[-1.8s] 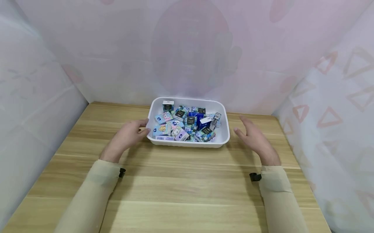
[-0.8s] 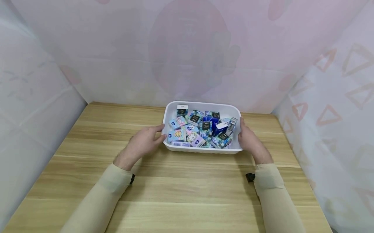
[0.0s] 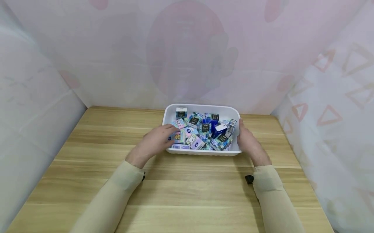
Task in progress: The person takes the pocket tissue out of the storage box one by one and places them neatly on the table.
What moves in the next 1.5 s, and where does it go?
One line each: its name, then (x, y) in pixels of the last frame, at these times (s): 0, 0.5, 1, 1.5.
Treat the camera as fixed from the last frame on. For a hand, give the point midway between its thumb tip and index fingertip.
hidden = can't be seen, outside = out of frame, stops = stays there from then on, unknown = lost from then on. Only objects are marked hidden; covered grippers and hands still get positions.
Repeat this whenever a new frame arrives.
light blue cartoon tissue pack: (178, 138) (178, 138) (180, 138) (178, 124)
left hand: (173, 136) (177, 138) (179, 138) (175, 125)

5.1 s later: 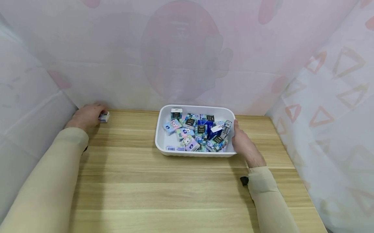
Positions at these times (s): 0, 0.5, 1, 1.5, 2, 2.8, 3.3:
left hand: (99, 115) (101, 117) (115, 112) (131, 111) (151, 116) (180, 133) (192, 142)

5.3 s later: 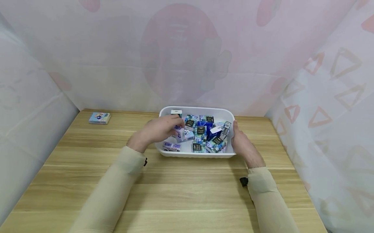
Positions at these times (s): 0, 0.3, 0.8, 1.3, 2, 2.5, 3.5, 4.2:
pink-purple cartoon tissue pack: (179, 133) (169, 127) (151, 120) (135, 116) (125, 114) (123, 116) (123, 120) (123, 119)
left hand: (176, 132) (166, 125) (148, 117) (133, 114) (123, 113) (121, 116) (120, 123) (119, 120)

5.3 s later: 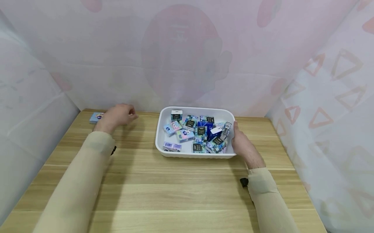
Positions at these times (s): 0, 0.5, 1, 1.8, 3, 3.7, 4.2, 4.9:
lavender cartoon tissue pack: (172, 148) (172, 148) (172, 148) (172, 148) (173, 147) (170, 126) (153, 117) (141, 126)
left hand: (131, 116) (147, 117) (162, 123) (171, 137) (174, 143) (167, 124) (150, 116) (138, 125)

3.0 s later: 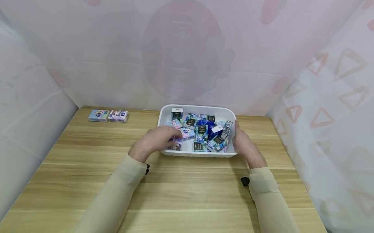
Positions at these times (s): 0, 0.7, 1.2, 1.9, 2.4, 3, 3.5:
lavender cartoon tissue pack: (174, 146) (171, 125) (153, 115) (141, 124) (140, 129) (141, 123) (140, 116)
left hand: (175, 142) (167, 123) (151, 115) (138, 123) (137, 128) (137, 124) (136, 117)

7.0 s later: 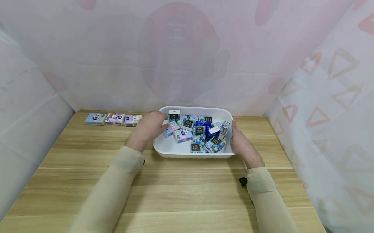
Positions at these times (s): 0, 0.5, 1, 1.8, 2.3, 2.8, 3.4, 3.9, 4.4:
blue floral tissue pack with black label: (188, 122) (188, 122) (188, 122) (191, 123) (191, 124) (188, 127) (183, 130) (179, 128) (167, 119)
left hand: (163, 122) (178, 125) (187, 126) (189, 124) (187, 123) (184, 126) (181, 130) (177, 129) (165, 120)

